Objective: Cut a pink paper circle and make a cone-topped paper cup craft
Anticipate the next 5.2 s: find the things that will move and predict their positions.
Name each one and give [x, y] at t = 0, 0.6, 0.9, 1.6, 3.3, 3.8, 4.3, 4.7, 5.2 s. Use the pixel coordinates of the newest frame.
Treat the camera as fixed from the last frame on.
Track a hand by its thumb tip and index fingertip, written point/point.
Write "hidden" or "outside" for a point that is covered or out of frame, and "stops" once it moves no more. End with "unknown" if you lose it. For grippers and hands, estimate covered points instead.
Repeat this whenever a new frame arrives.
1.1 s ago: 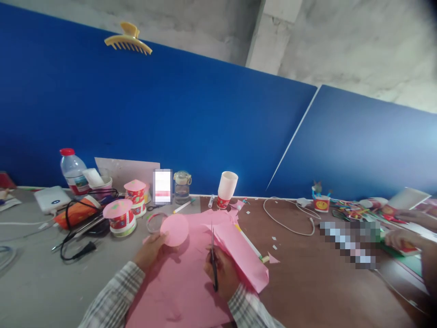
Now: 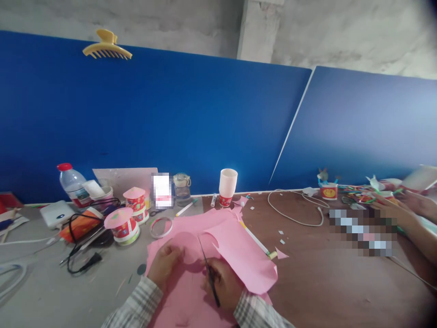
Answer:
pink paper circle: [186, 248] [185, 243] [186, 244] [188, 244] [191, 260] [172, 245] stops
black-handled scissors: hidden [209, 269] [210, 269] [210, 268] [208, 246] [201, 260] [195, 269] stops
left hand: [184, 248]/[180, 252] [180, 243]/[177, 248] [182, 244]/[178, 248] [182, 245]/[177, 252] [192, 259]/[192, 251] [175, 243]/[173, 244] [170, 240]/[168, 240] stops

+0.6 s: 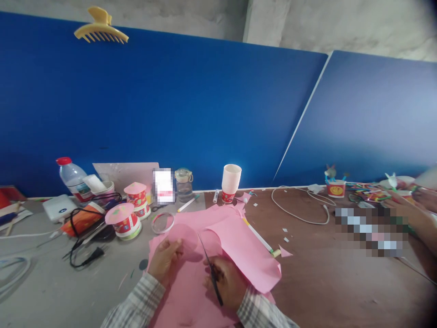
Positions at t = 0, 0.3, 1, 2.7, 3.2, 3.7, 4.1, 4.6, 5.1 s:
pink paper circle: [186, 241] [188, 242] [189, 242] [193, 258] [173, 243] stops
black-handled scissors: [211, 267] [212, 267] [212, 266] [210, 244] [203, 258] [197, 266] stops
left hand: [182, 241]/[178, 245] [184, 242]/[180, 246] [184, 242]/[178, 249] [194, 257]/[194, 248] [177, 240]/[174, 242] [172, 237]/[169, 237] stops
right hand: [205, 284]/[202, 266] [204, 285]/[202, 265] [202, 281]/[205, 266] [199, 252]/[202, 242] [194, 273]/[196, 258] [195, 282]/[196, 271] [193, 284]/[195, 277] stops

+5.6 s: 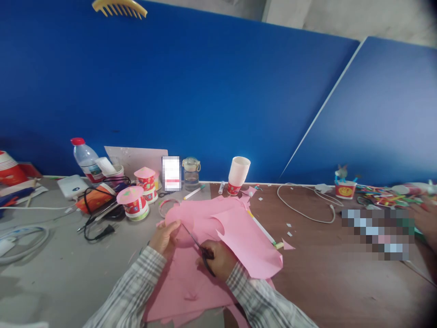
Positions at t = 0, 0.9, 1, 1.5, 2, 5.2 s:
pink paper circle: [181, 224] [182, 225] [182, 225] [182, 225] [182, 226] [196, 240]
black-handled scissors: [199, 248] [201, 249] [201, 249] [200, 249] [200, 248] [224, 212]
left hand: [182, 221]/[180, 218] [182, 222]/[179, 219] [182, 221]/[180, 219] [183, 222]/[181, 218] [183, 223]/[181, 219] [191, 226]/[190, 234]
right hand: [198, 263]/[201, 261] [198, 263]/[200, 260] [198, 263]/[200, 260] [197, 263]/[200, 260] [197, 262]/[200, 262] [207, 238]/[207, 225]

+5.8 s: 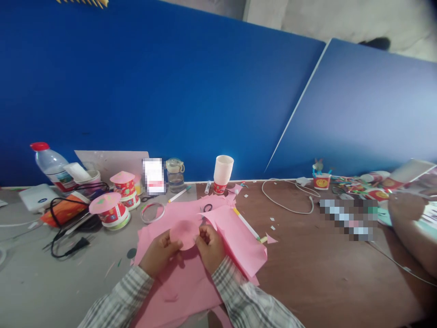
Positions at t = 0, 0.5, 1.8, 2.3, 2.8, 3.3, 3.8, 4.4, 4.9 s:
pink paper circle: [184, 234] [180, 240] hidden [181, 235] [185, 235] [187, 244] [190, 251] [187, 255] [186, 254]
left hand: [185, 243]/[184, 239] [183, 243]/[180, 249] unknown

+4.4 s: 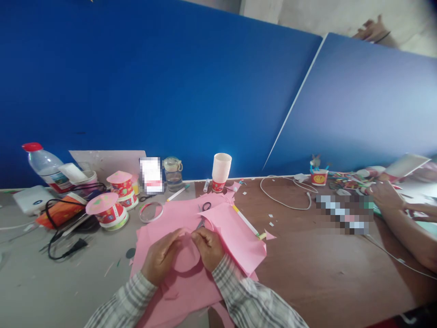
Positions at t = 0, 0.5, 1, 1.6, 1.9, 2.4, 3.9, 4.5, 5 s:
pink paper circle: [186, 253] [186, 252] [181, 242] [188, 245] [181, 238] [189, 239] [181, 240] [177, 243] [174, 247]
white marker with yellow cap: [246, 220] [246, 220] [246, 220] [246, 220] [246, 220] [246, 220] [246, 220] [241, 211] [216, 215]
left hand: [179, 244]/[182, 228] [178, 241]/[180, 239] [175, 234]/[176, 236] [183, 241]/[184, 247] [181, 238]/[184, 239] [184, 241]/[190, 242] [172, 240]/[169, 248] [169, 234]/[169, 235] [173, 238]/[177, 239]
right hand: [192, 233]/[190, 243] [192, 236]/[188, 235] [185, 247]/[187, 228] [196, 239]/[191, 232] [187, 244]/[192, 224] [194, 241]/[192, 225] [246, 221]/[246, 223] [243, 214]/[241, 214] [223, 222]/[219, 221]

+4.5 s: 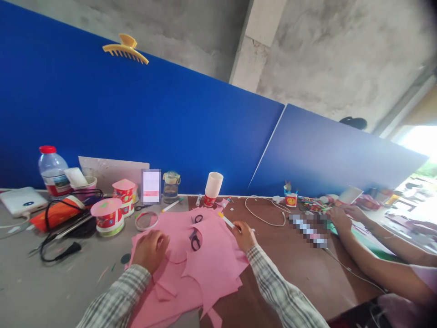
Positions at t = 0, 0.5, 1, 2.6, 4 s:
white marker with yellow cap: [229, 223] [209, 224] [209, 230] stops
left hand: [168, 239]/[166, 240] [172, 242]/[175, 243] [173, 244]/[176, 240] [164, 237]/[168, 224] [172, 245]/[177, 233]
right hand: [231, 226]/[230, 225] [215, 231]/[211, 229] [213, 240]/[212, 234] [242, 232]/[241, 229] [226, 198]/[226, 196]

